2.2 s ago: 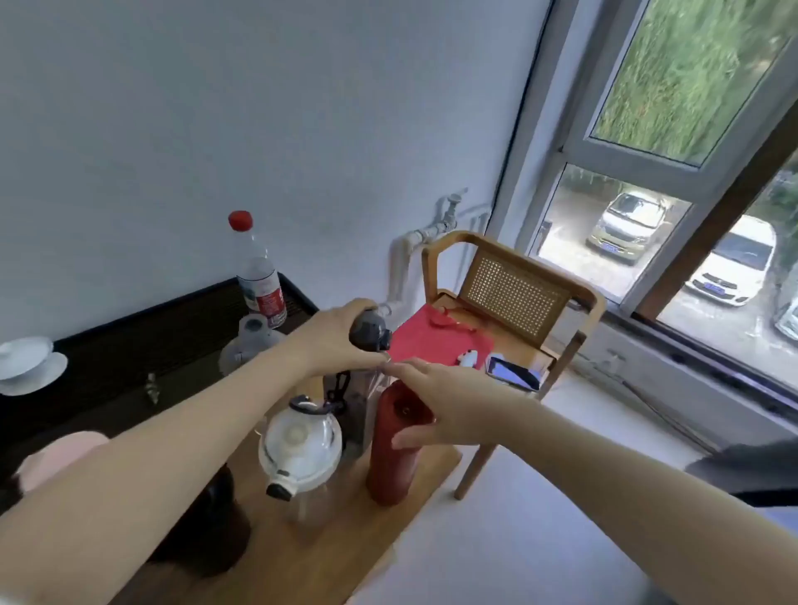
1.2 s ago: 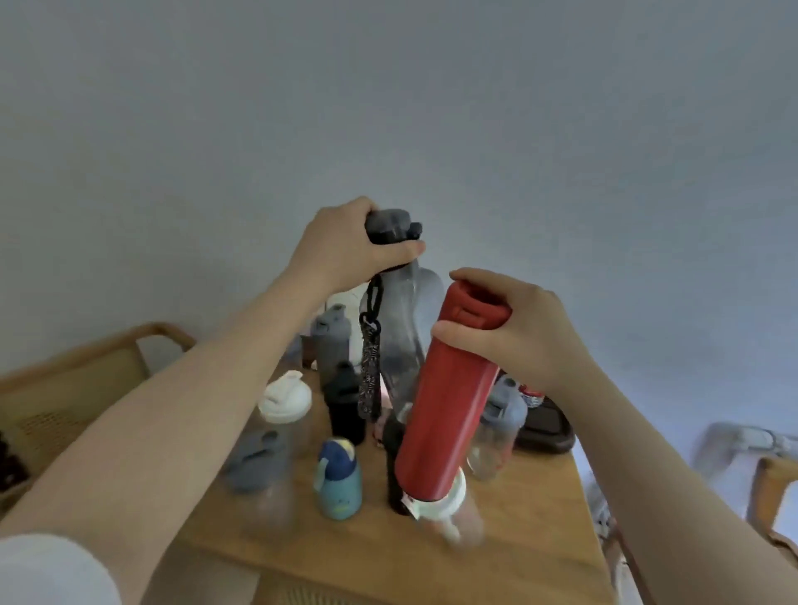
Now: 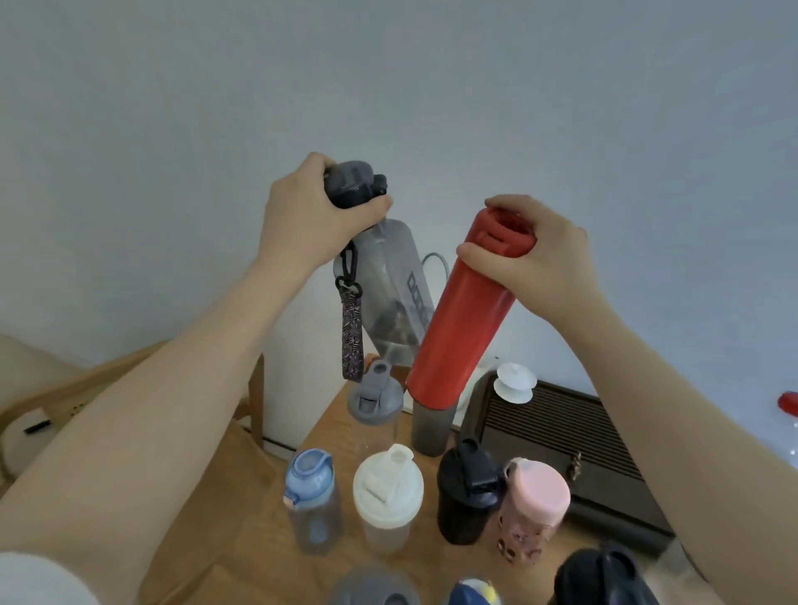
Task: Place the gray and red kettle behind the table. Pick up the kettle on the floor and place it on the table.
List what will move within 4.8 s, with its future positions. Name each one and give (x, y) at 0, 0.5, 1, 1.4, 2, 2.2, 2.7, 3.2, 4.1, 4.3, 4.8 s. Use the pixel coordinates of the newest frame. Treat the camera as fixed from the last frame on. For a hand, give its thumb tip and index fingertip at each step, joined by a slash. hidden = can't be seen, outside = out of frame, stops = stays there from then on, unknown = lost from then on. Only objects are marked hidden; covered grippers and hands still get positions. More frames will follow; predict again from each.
large smoky gray bottle with black cap and strap: (384, 272) (339, 275) (331, 349) (338, 370) stops
red thermos: (469, 309) (375, 263) (348, 339) (363, 366) (374, 363) stops
left hand: (390, 195)/(346, 185) (350, 228)/(329, 209) (339, 314)/(330, 295) (349, 336)/(351, 309) (346, 330)/(364, 298) (335, 330)/(357, 310) outside outside outside outside outside
right hand: (459, 245)/(478, 200) (368, 223)/(395, 199) (344, 323)/(366, 301) (365, 361)/(381, 337) (364, 321)/(387, 300) (361, 333)/(389, 311) outside outside outside outside unknown

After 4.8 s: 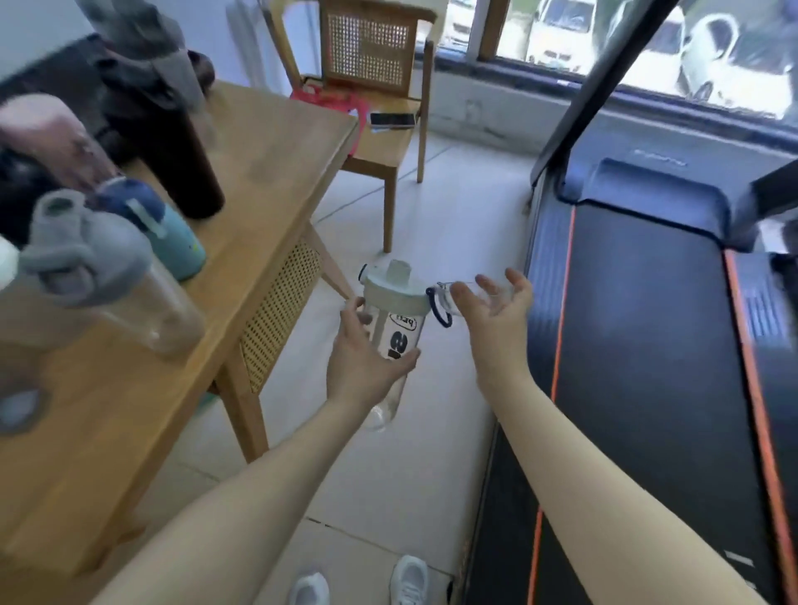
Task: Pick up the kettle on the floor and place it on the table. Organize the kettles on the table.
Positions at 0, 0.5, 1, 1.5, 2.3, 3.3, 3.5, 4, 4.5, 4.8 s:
clear straw bottle with white lid and dark loop: (391, 343) (358, 306) (287, 286) outside outside outside outside outside outside outside
left hand: (419, 350)/(365, 297) (399, 346)/(329, 245) (343, 334)/(232, 220) outside outside outside outside outside outside outside
right hand: (452, 283)/(500, 264) (372, 253)/(368, 166) (279, 307)/(250, 107) unknown

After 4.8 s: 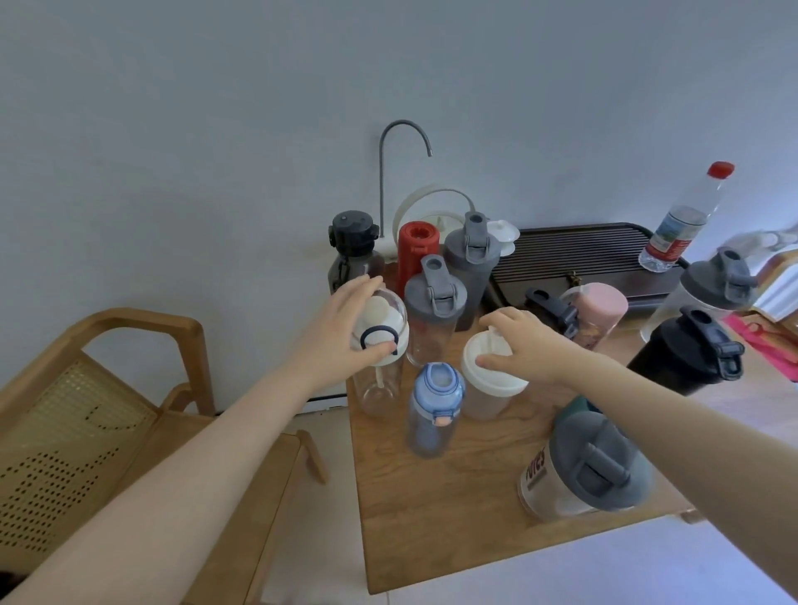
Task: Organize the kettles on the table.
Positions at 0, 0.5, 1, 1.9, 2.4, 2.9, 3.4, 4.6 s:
small bottle with light blue lid: (435, 409) (435, 409) (435, 409) (441, 414) (439, 439) (402, 455) stops
shaker with white lid: (491, 375) (491, 375) (491, 375) (487, 379) (473, 389) (466, 447) (475, 452) (475, 452)
clear shaker with gray lid and black lettering: (581, 467) (581, 467) (581, 467) (581, 467) (581, 467) (581, 467) (577, 471) (471, 355)
left hand: (392, 339)/(382, 274) (389, 351)/(368, 294) (388, 344)/(370, 288) (446, 424)/(458, 362) (452, 455)/(463, 394) (413, 472)/(425, 408) (459, 486)/(461, 395) (415, 350)/(398, 283)
right hand: (472, 359)/(475, 321) (377, 364)/(367, 285) (376, 349)/(365, 280) (500, 389)/(472, 328) (483, 415)/(452, 344) (480, 475)/(433, 399) (557, 473)/(589, 391) (484, 381)/(448, 322)

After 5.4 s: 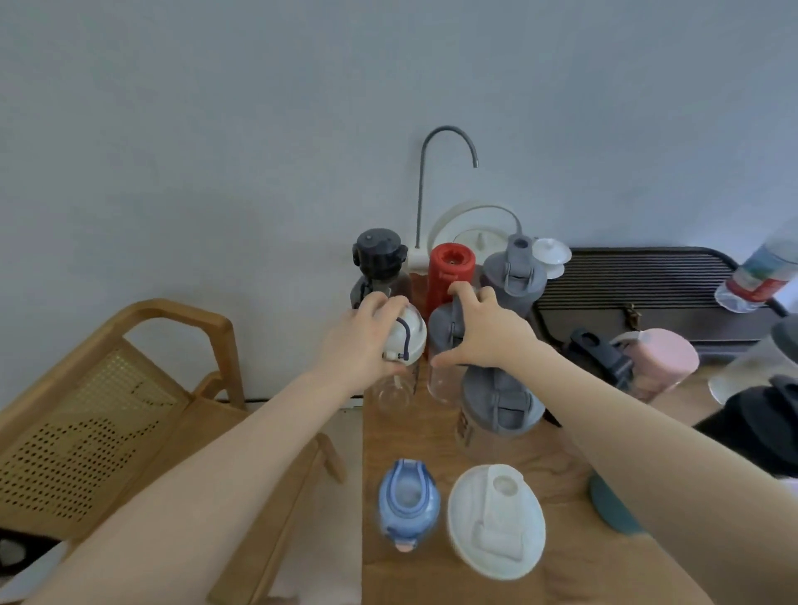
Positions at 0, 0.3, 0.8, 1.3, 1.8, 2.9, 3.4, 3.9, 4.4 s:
clear shaker with gray lid and black lettering: (496, 409) (496, 409) (483, 406) (518, 360) (530, 347) stops
clear shaker with gray lid and red print: (449, 349) (447, 358) (459, 360) (466, 356) (457, 354) stops
tall black shaker: (752, 430) (752, 430) (752, 430) (752, 430) (752, 430) (761, 445) outside (686, 409) (528, 428)
frosted clear shaker with gray lid: (761, 362) (761, 362) (761, 362) (761, 362) (761, 362) outside outside (794, 328) (589, 427)
left hand: (405, 361)/(406, 298) (404, 364)/(406, 299) (455, 357)/(487, 304) (451, 357)/(481, 318) (529, 383)/(523, 327) outside outside (700, 433)/(730, 323) (544, 452)/(556, 359)
right hand: (431, 362)/(445, 287) (436, 364)/(442, 292) (471, 435)/(485, 341) (507, 369)/(522, 294) (567, 344)/(578, 293) (790, 347)/outside outside outside (573, 435)/(610, 328)

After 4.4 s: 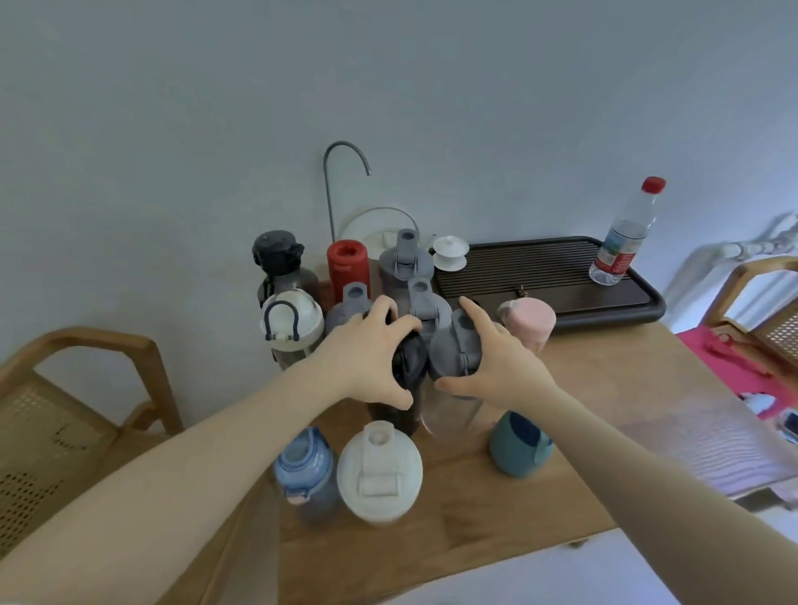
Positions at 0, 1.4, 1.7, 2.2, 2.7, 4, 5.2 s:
small bottle with light blue lid: (307, 472) (306, 479) (298, 437) (295, 431) (294, 419) (307, 412) (307, 412)
shaker with white lid: (379, 475) (379, 475) (379, 475) (356, 442) (347, 415) (363, 405) (363, 405)
tall black shaker: (401, 380) (413, 393) (425, 382) stops
frosted clear shaker with gray lid: (454, 374) (491, 375) (491, 375) (491, 375) (491, 375) (502, 380) (492, 375)
small teal bottle with navy lid: (521, 444) (521, 444) (521, 444) (521, 444) (521, 444) (561, 408) (534, 389)
left hand: (411, 397)/(421, 320) (310, 518)/(328, 424) (301, 444)/(308, 382) (294, 443)/(310, 378) (291, 423)/(305, 366) (515, 403)/(531, 330) (377, 437)/(364, 366)
right hand: (435, 380)/(461, 290) (396, 411)/(398, 361) (349, 444)/(362, 396) (362, 465)/(327, 393) (356, 419)/(337, 372) (561, 406)/(575, 369) (462, 415)/(464, 351)

